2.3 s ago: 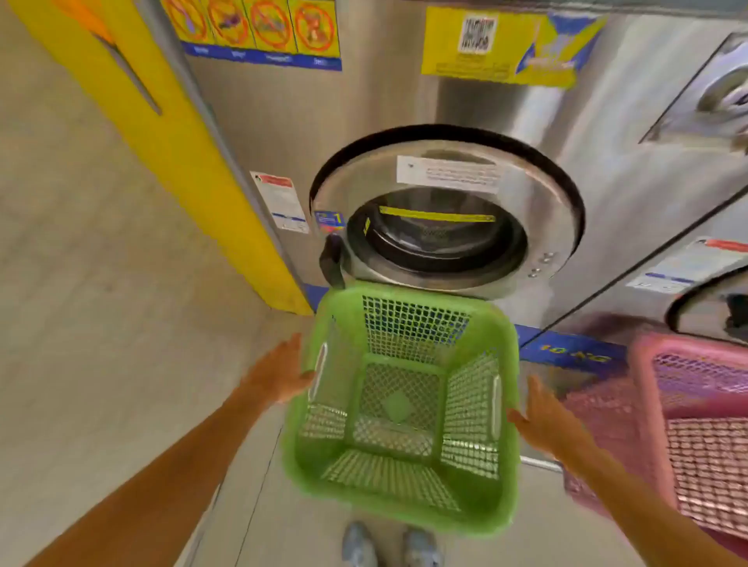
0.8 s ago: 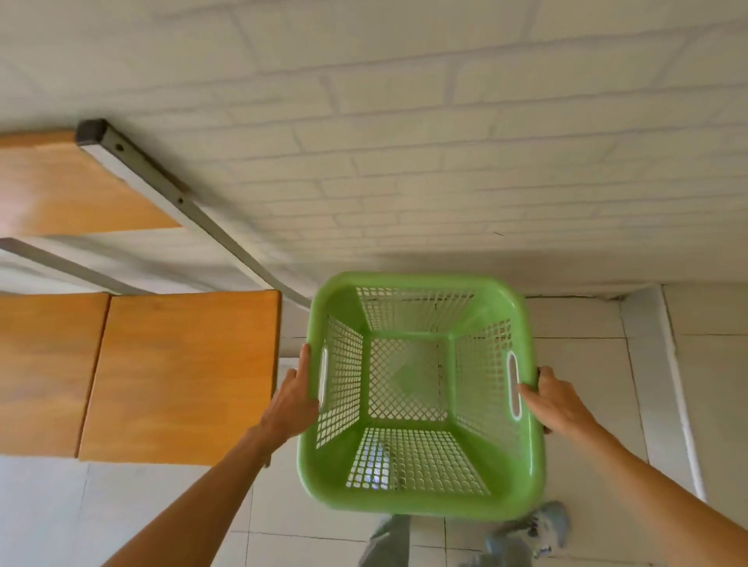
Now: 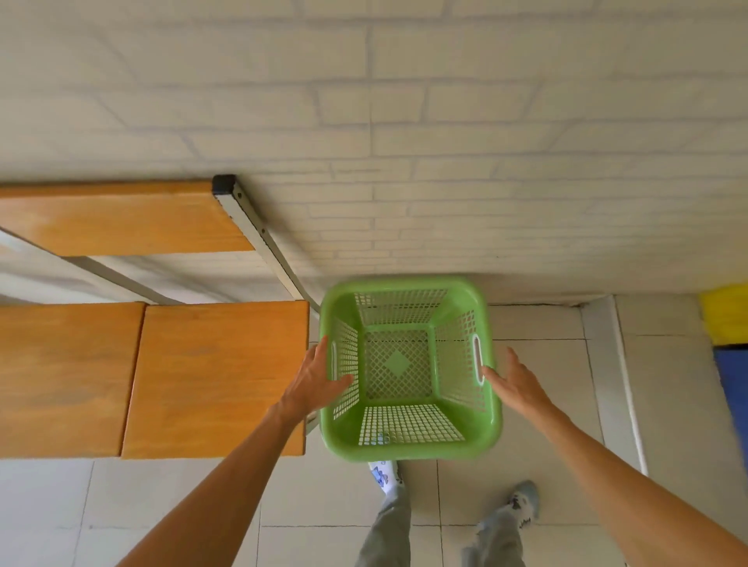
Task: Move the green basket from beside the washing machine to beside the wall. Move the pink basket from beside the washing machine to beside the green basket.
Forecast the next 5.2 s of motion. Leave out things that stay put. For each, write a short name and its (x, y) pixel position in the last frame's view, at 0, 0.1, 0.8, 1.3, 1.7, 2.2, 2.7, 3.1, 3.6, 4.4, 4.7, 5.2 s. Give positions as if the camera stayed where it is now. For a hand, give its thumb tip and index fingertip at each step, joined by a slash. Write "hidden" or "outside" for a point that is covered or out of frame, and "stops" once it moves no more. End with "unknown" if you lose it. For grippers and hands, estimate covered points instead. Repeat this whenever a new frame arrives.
pink plastic laundry basket: outside outside outside outside outside outside outside outside outside (581, 395) (571, 374) (585, 368)
left hand: (352, 379)/(332, 337) (363, 383)/(337, 332) outside outside outside outside outside outside outside (569, 422)/(548, 371) (545, 392)/(531, 349) (571, 391)/(538, 355)
right hand: (481, 368)/(507, 350) (500, 369)/(528, 356) outside outside outside outside outside outside outside (744, 421)/(744, 386) (704, 387)/(706, 354) (701, 375)/(714, 352)

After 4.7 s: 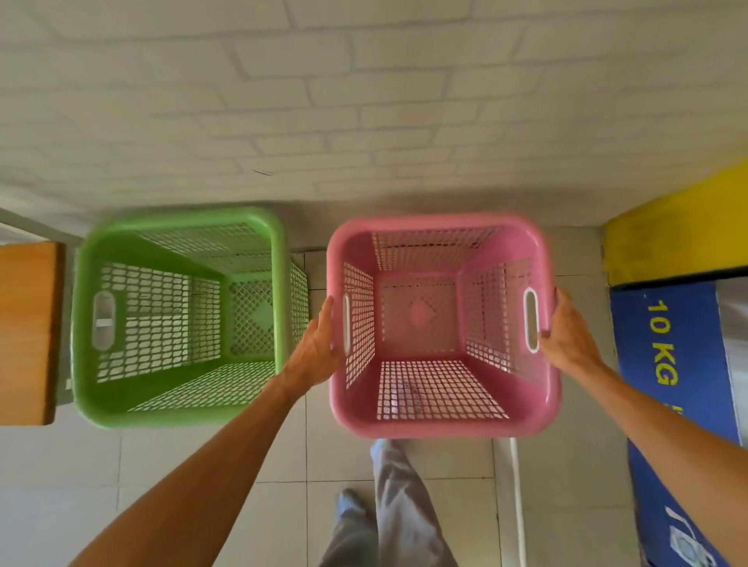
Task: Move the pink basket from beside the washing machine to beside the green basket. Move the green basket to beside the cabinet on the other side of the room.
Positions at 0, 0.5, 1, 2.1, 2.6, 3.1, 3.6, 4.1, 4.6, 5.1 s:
green plastic laundry basket: (189, 316) (189, 316) (189, 316) (209, 327) outside outside outside outside outside outside
pink plastic laundry basket: (439, 324) (445, 316) (486, 305) stops
left hand: (337, 347)/(326, 294) (348, 345)/(325, 301) (172, 394)/(142, 362) (10, 375)/outside unknown
right hand: (536, 336)/(544, 295) (521, 321)/(541, 292) (326, 314)/(339, 287) (237, 339)/(265, 299) outside unknown

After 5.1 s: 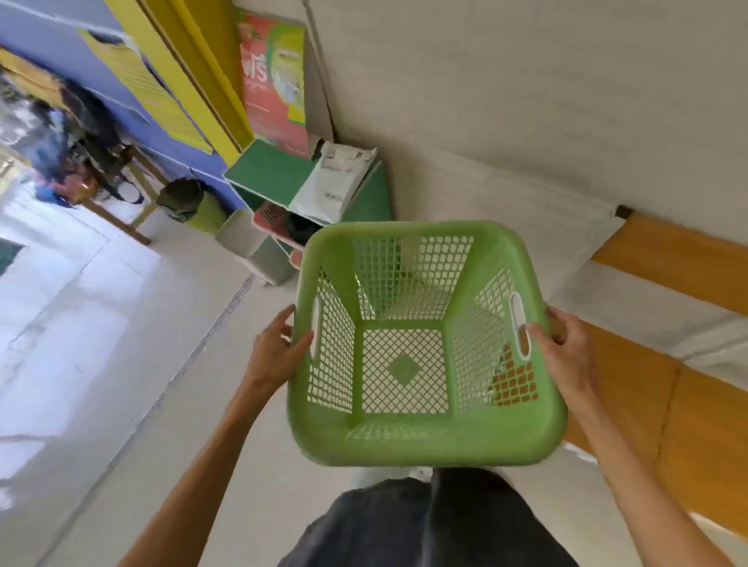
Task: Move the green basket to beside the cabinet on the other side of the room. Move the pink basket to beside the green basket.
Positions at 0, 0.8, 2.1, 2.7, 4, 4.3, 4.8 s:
green plastic laundry basket: (421, 346) (433, 297) (447, 299) stops
left hand: (310, 330)/(294, 301) (372, 279)/(378, 263) (399, 247)/(390, 235) (458, 227)/(454, 202) outside outside outside
right hand: (528, 326)/(545, 313) (489, 329)/(492, 326) (476, 278)/(493, 287) (578, 346)/(605, 355) outside unknown

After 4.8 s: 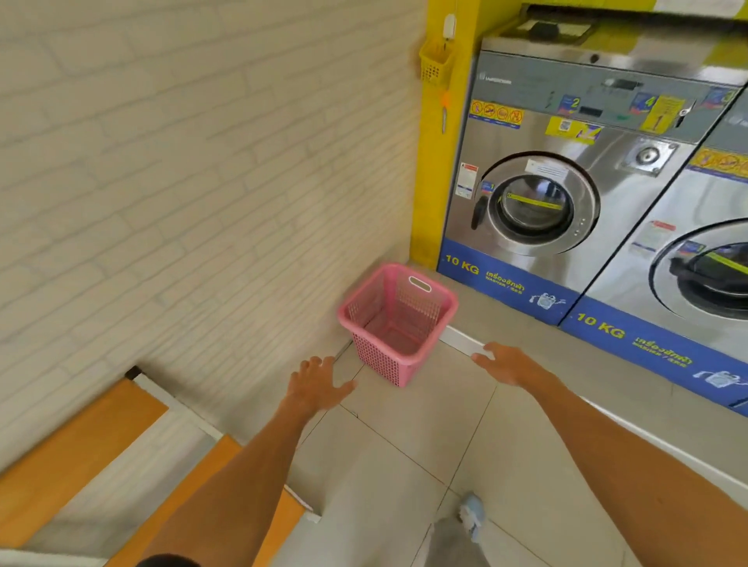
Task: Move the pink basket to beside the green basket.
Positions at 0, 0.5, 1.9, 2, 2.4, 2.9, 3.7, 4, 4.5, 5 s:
pink plastic laundry basket: (396, 321) (396, 321) (409, 314) (405, 312) (398, 353) outside outside outside hidden outside
left hand: (356, 380)/(331, 357) (406, 313)/(375, 308) (382, 318)/(363, 319) (383, 316)/(364, 321) (439, 386)/(420, 418) outside unknown
right hand: (473, 354)/(486, 348) (476, 264)/(477, 259) (424, 263)/(421, 259) (415, 254)/(405, 247) (370, 270)/(343, 269) (391, 474)/(342, 492) outside unknown

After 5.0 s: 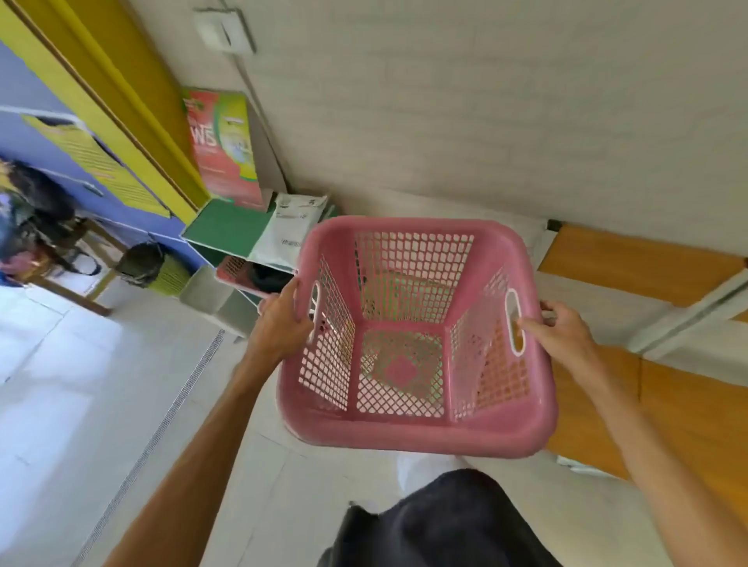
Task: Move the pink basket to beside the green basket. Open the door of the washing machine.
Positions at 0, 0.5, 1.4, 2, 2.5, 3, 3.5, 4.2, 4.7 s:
pink plastic laundry basket: (415, 337) (407, 310) (410, 340) (402, 343) (402, 343) hidden hidden hidden hidden
left hand: (306, 321)/(297, 280) (324, 270)/(329, 246) (354, 317)/(355, 298) (388, 311)/(388, 297) (537, 395)/(558, 355) outside outside unknown
right hand: (520, 319)/(528, 308) (476, 312)/(489, 308) (456, 352)/(464, 354) (444, 329)/(451, 356) outside outside unknown

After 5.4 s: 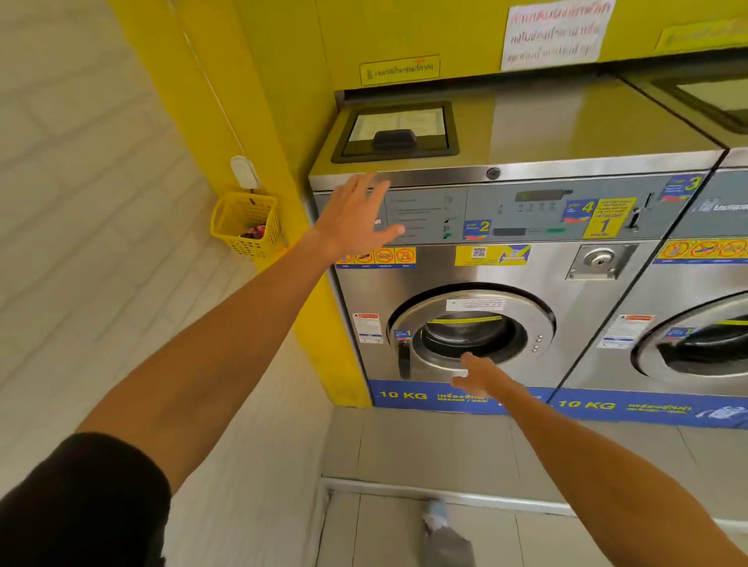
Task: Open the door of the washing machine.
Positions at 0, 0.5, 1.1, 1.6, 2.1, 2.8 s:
round steel washing machine door: (471, 334) (474, 335) (476, 343) (480, 369) (515, 400) (533, 400)
left hand: (404, 228)/(384, 187) (429, 208)/(403, 165) (422, 214)/(404, 163) (407, 244)/(420, 192) (389, 304)/(414, 273) (399, 343)/(417, 305)
right hand: (450, 381)/(464, 360) (398, 354)/(408, 355) (401, 352)/(408, 359) (430, 427)/(434, 422) (476, 490)/(512, 471) (523, 484)/(531, 488)

